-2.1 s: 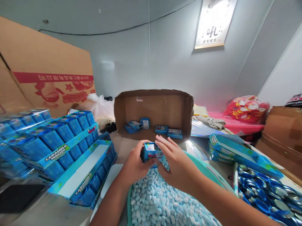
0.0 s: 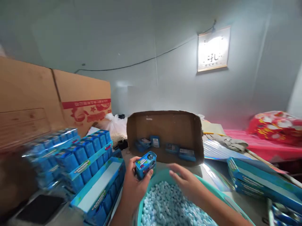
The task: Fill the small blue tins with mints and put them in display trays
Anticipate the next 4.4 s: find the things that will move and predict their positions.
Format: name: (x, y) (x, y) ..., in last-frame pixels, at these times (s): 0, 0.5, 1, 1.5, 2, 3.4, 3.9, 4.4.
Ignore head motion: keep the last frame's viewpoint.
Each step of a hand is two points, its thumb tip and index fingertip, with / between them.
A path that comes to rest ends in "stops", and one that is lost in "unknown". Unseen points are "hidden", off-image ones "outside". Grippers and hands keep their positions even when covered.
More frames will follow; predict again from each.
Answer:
small blue mint tin: (146, 164) (125, 194) (127, 199) stops
left hand: (150, 171)/(141, 162) (130, 201)/(120, 190) outside outside outside (137, 179)/(136, 179) (146, 203)/(149, 194) outside

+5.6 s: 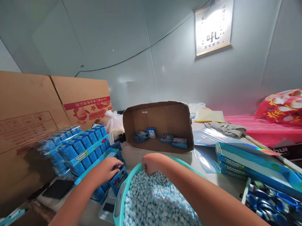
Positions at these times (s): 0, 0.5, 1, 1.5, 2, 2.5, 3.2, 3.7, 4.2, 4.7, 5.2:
left hand: (118, 169)/(123, 165) (130, 177)/(136, 177) (158, 212)/(164, 210) (163, 219)/(166, 209) (165, 224)/(167, 216) outside/(173, 220) (138, 183)/(144, 182) (120, 166)/(122, 162) (120, 168)/(123, 164) (165, 217)/(173, 214) outside
right hand: (149, 176)/(148, 175) (147, 176)/(150, 177) (148, 176)/(148, 175) (152, 194)/(151, 185) (154, 184)/(152, 188) unknown

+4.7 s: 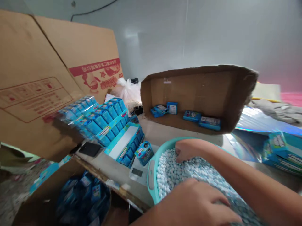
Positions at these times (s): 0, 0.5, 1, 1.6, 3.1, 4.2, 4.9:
small blue mint tin: (144, 153) (144, 153) (144, 153) (131, 126) (131, 123) stops
small blue mint tin: (209, 123) (209, 123) (209, 123) (209, 123) (185, 148) (168, 152) (169, 151)
left hand: (220, 218)/(229, 216) (213, 225)/outside (191, 197)/(193, 187) (120, 156)/(121, 155) unknown
right hand: (178, 163)/(183, 162) (181, 167)/(182, 164) (157, 151)/(152, 140) (123, 127)/(128, 118) (198, 161)/(181, 135) (190, 172)/(186, 162) (187, 184)/(183, 172)

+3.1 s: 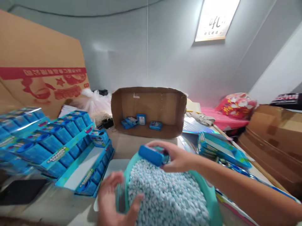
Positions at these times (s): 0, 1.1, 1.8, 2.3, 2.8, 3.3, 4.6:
small blue mint tin: (153, 155) (140, 163) (141, 162) (151, 164) (150, 169) stops
handful of blue and white mints: hidden hidden (156, 179) (172, 161) (160, 154) stops
right hand: (162, 164)/(148, 144) (158, 177)/(155, 168) (158, 190)/(153, 179) (160, 166)/(163, 162) (154, 144)/(157, 143) (156, 143)/(163, 144) (158, 139)/(159, 151)

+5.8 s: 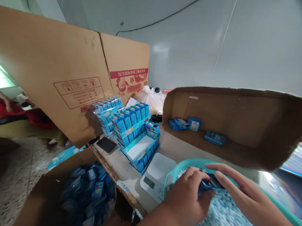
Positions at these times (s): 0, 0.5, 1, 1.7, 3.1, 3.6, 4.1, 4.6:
small blue mint tin: (210, 182) (209, 184) (210, 181) (211, 182) (197, 172) (201, 174) (215, 184) (216, 189)
left hand: (216, 198)/(214, 181) (212, 193)/(210, 178) (210, 187)/(210, 177) (209, 187)/(209, 178) (198, 173)/(190, 170) (203, 176)/(192, 176) (213, 194)/(208, 189) (215, 199)/(215, 194)
right hand: (218, 176)/(208, 167) (216, 174)/(213, 172) (218, 174)/(231, 185) (233, 177)/(226, 181) (211, 189)/(204, 181) (209, 216)/(204, 201) unknown

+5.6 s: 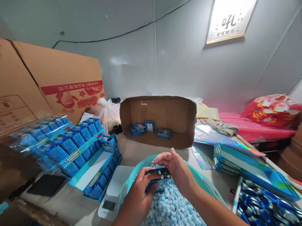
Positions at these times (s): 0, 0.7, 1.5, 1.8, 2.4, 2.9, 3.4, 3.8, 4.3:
small blue mint tin: (157, 176) (157, 178) (152, 175) (152, 179) (119, 170) (110, 182) stops
left hand: (155, 183)/(162, 177) (153, 182)/(156, 174) (147, 179)/(146, 177) (149, 183)/(146, 181) (116, 178)/(114, 180) (106, 190)/(102, 181) (53, 212)/(43, 214) (72, 202)/(65, 207) (75, 200)/(69, 205)
right hand: (172, 146)/(157, 161) (166, 151)/(159, 166) (161, 156)/(155, 157) (152, 163)/(150, 157) (154, 193)/(150, 179) (157, 196)/(153, 198) (152, 190)/(155, 202) (151, 181)/(149, 193) (146, 176)/(144, 181)

